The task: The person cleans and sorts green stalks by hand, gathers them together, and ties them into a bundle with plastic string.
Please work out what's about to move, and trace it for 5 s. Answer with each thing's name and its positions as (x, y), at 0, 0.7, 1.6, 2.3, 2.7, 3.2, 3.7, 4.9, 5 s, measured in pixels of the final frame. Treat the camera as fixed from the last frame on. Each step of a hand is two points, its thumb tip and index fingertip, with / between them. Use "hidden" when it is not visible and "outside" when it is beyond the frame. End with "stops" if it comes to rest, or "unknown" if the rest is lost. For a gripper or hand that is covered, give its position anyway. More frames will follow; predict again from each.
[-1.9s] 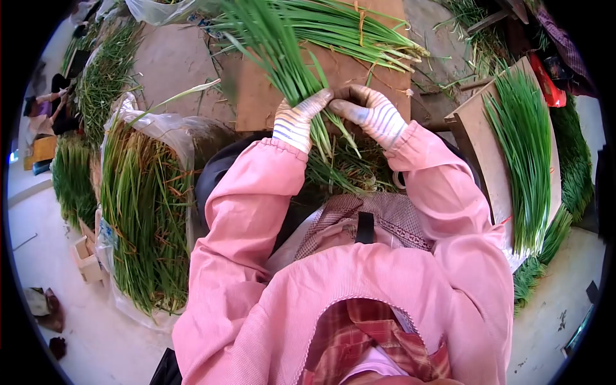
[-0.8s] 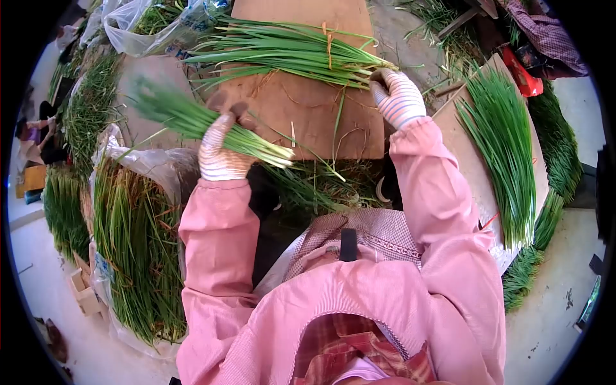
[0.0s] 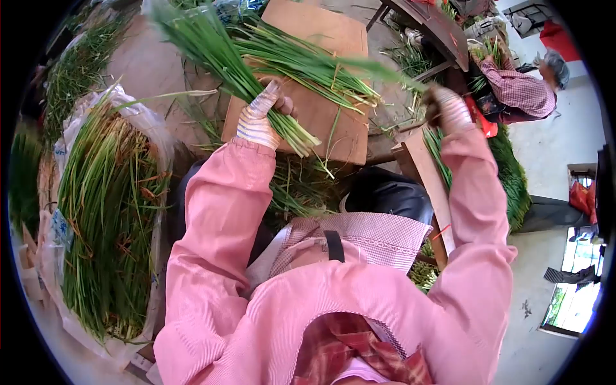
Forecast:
handful of green stalks: (236, 75) (275, 89) (264, 93) (279, 88) (226, 81) (253, 73) (214, 62) (243, 80) (235, 75)
left hand: (275, 84)/(273, 95) (298, 95)/(301, 100) (286, 95)/(286, 102) (310, 99)/(302, 102) (256, 83)/(252, 88) (283, 86)/(277, 87) (265, 73)/(258, 78) (280, 79)/(276, 76) (279, 79)/(273, 75)
right hand: (427, 85)/(425, 100) (369, 130)/(365, 144) (330, 124)/(331, 115) (339, 119)/(336, 117) (351, 135)/(350, 134) (346, 126)/(337, 121) (352, 111)/(357, 100) (377, 99)/(380, 96) (374, 106)/(378, 103)

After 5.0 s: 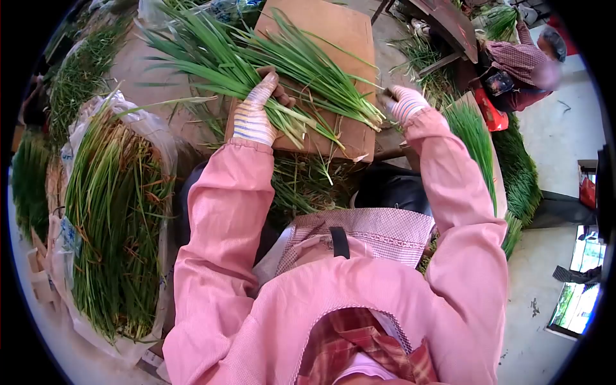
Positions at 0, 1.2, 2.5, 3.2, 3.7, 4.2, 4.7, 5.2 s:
handful of green stalks: (231, 77) (287, 103) (235, 77) (295, 104) (276, 99) (280, 98) (267, 93) (234, 86)
bunch of untrimmed green stalks: (316, 72) (316, 72) (313, 71) (328, 86) stops
left hand: (277, 78)/(271, 74) (315, 119)/(316, 113) (261, 81)/(260, 88) (321, 128)/(319, 130) (305, 113)/(302, 116) (308, 114)/(305, 115) (298, 102)/(296, 104) (272, 87)/(264, 92)
right hand: (380, 101)/(384, 98) (334, 156)/(326, 154) (378, 108)/(379, 108) (331, 155)/(328, 150) (327, 124)/(325, 123) (330, 119)/(327, 119) (342, 121)/(338, 115) (369, 225)/(363, 213)

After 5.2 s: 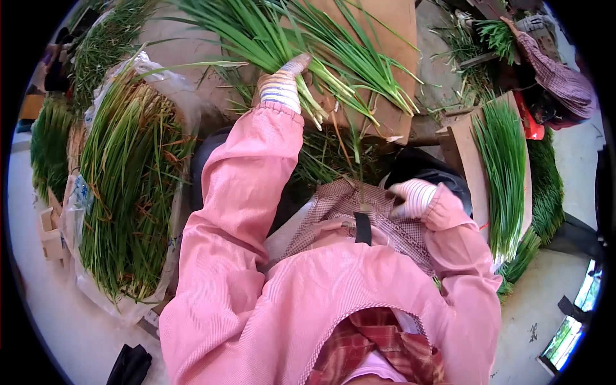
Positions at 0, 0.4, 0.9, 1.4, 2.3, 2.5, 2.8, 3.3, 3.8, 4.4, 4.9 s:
handful of green stalks: (265, 48) (299, 54) (257, 56) (299, 71) (153, 59) (242, 53) (304, 55) (270, 34) (290, 55) (283, 52) (282, 46)
bunch of untrimmed green stalks: (354, 58) (354, 58) (346, 51) (369, 65) (369, 65) (369, 65) (369, 65) (363, 56) (360, 53) stops
left hand: (306, 53)/(297, 58) (331, 73)/(320, 78) (289, 68)/(287, 77) (331, 94)/(330, 95) (238, 49)/(223, 47) (279, 55)/(275, 55) (339, 80)/(336, 82) (331, 63)/(323, 55) (333, 75)/(328, 70) (309, 55)/(312, 62) (316, 61)/(310, 48)
right hand: (394, 212)/(390, 198) (362, 109)/(363, 96) (400, 95)/(397, 90) (361, 131)/(349, 123) (356, 194)/(361, 185) (360, 118)/(375, 102) (345, 151)/(352, 135) (406, 102)/(411, 98) (432, 78)/(422, 83) (403, 118)/(404, 110) (412, 101)/(416, 95)

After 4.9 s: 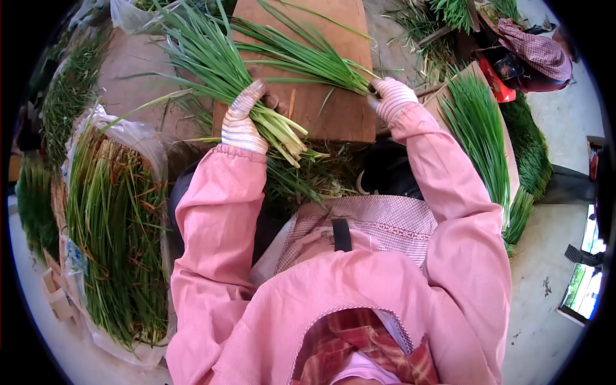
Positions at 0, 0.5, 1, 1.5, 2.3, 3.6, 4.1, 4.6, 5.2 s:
handful of green stalks: (223, 77) (219, 79) (211, 89) (254, 99) (228, 82) (169, 77) (225, 51) (377, 5) (303, 74)
bunch of untrimmed green stalks: (310, 58) (308, 59) (301, 45) (323, 59) (323, 59) (323, 59) hidden hidden hidden
left hand: (261, 85)/(253, 71) (260, 89)/(256, 83) (250, 100)/(242, 86) (282, 107)/(291, 110) (259, 90)/(258, 91) (210, 89)/(198, 70) (287, 112)/(274, 95) (341, 35)/(364, 42) (341, 171)/(335, 131)
right hand: (372, 98)/(375, 90) (364, 102)/(371, 93) (369, 90)/(364, 102) (316, 159)/(313, 150) (368, 94)/(372, 87) (308, 30)/(323, 20) (336, 152)/(338, 101) (360, 40)/(367, 19) (404, 81)/(392, 70)

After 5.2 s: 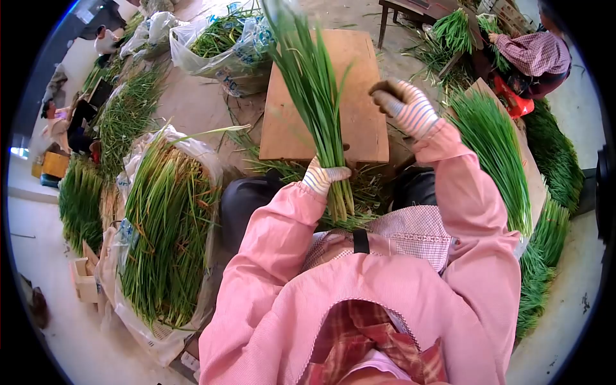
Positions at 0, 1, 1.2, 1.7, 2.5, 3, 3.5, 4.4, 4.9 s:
handful of green stalks: (318, 106) (353, 151) (358, 150) (347, 149) (275, 121) (358, 78) (335, 91) hidden hidden
left hand: (349, 174)/(346, 147) (358, 237)/(361, 211) (359, 238)/(364, 213) (352, 236)/(356, 212) (315, 141)/(307, 122) (356, 91)/(373, 87) (385, 113)/(373, 96) (472, 81)/(454, 70) (508, 214)/(534, 206)
right hand: (375, 98)/(370, 93) (430, 86)/(427, 71) (415, 95)/(399, 73) (415, 35)/(409, 18) (414, 132)/(406, 118) (350, 102)/(364, 61) (395, 156)/(405, 122) (525, 225)/(532, 212) (520, 231)/(529, 217)

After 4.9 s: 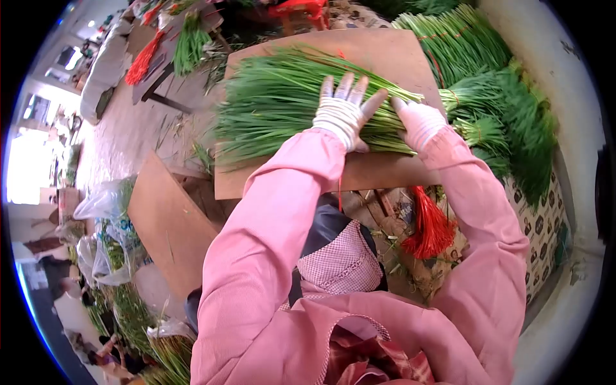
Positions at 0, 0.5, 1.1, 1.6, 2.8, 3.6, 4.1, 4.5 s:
large pile of cleaned green stalks: (310, 108) (310, 108) (310, 108) (310, 108) (309, 116) (292, 114) (287, 119) (290, 119)
red plastic string: (340, 191) (340, 191) (340, 191) (340, 191) (340, 191) (331, 74) (351, 75) (323, 111)
left hand: (365, 142)/(384, 90) (367, 146)/(378, 94) (367, 147)/(379, 92) (371, 147)/(369, 84) (361, 125)/(355, 84) (349, 128)/(346, 84) (345, 133)/(341, 90) (360, 126)/(355, 90)
right hand: (406, 132)/(399, 103) (454, 96)/(447, 88) (432, 69)/(417, 71) (368, 80)/(372, 90) (375, 135)/(363, 85) (332, 66)/(348, 58) (375, 47)/(377, 48) (348, 114)/(344, 98)

